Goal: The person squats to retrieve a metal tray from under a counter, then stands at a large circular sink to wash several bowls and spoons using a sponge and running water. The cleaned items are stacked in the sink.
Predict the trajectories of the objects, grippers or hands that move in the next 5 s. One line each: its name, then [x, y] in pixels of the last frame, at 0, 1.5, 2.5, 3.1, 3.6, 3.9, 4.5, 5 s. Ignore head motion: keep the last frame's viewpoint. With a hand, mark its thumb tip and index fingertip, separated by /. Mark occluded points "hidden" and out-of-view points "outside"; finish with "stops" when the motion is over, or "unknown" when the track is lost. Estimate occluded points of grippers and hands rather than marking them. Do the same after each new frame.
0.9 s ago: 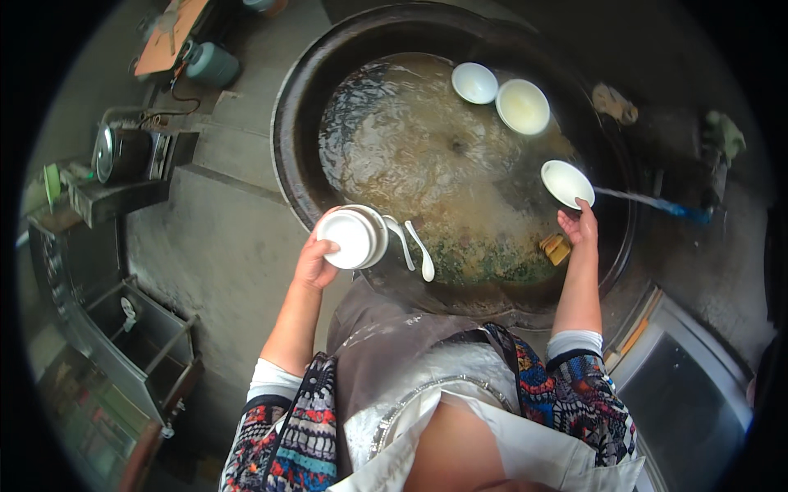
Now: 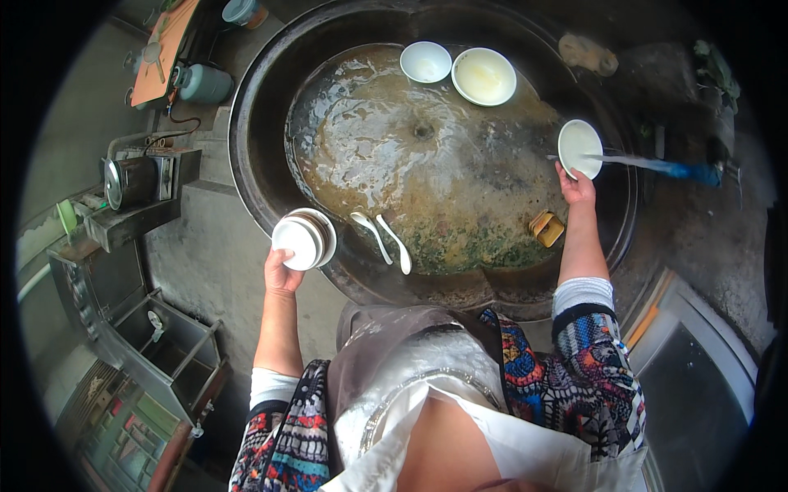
large white bowl: [580, 150] [439, 153] [505, 131] [486, 74] stops
right hand: [569, 168]/[569, 161] [455, 174]/[456, 158] [516, 145]/[528, 143] [526, 107]/[525, 109] [587, 143]/[583, 136] [518, 165]/[539, 168] [504, 178]/[526, 179] [505, 173]/[527, 172]

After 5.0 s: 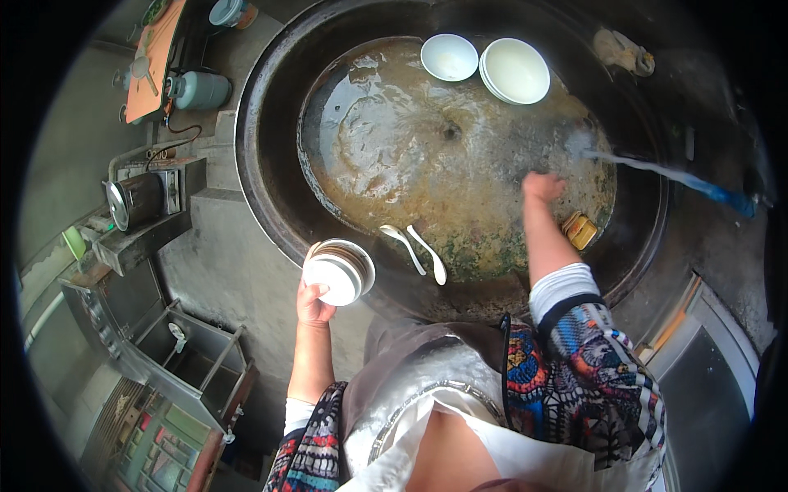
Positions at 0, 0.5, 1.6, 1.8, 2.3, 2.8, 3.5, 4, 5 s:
stack of small white dishes: [339, 272] [338, 272] [337, 265] [337, 260] [337, 253] [338, 257] [345, 269] [335, 230] [315, 148]
yellow square dishes: [580, 230] [580, 230] [580, 230] [580, 230] [580, 230] [578, 220] [436, 156] [320, 111] [317, 101]
metal faucet handle: [762, 203] [762, 203] [762, 203] [762, 203] [751, 165] hidden hidden hidden hidden
left hand: [324, 287]/[321, 247] [326, 288]/[322, 246] [322, 281]/[320, 240] [321, 276]/[322, 241] [321, 271]/[323, 234] [325, 274]/[324, 239] [331, 286]/[328, 239] [322, 250]/[319, 213] [313, 155]/[311, 161]
right hand: [534, 171]/[555, 168] [547, 165]/[563, 165] [679, 192]/[686, 186] [753, 204]/[763, 202] [740, 205]/[754, 202] [579, 220]/[576, 223] [444, 149]/[441, 139] [331, 98]/[337, 84] [537, 92]/[543, 100]

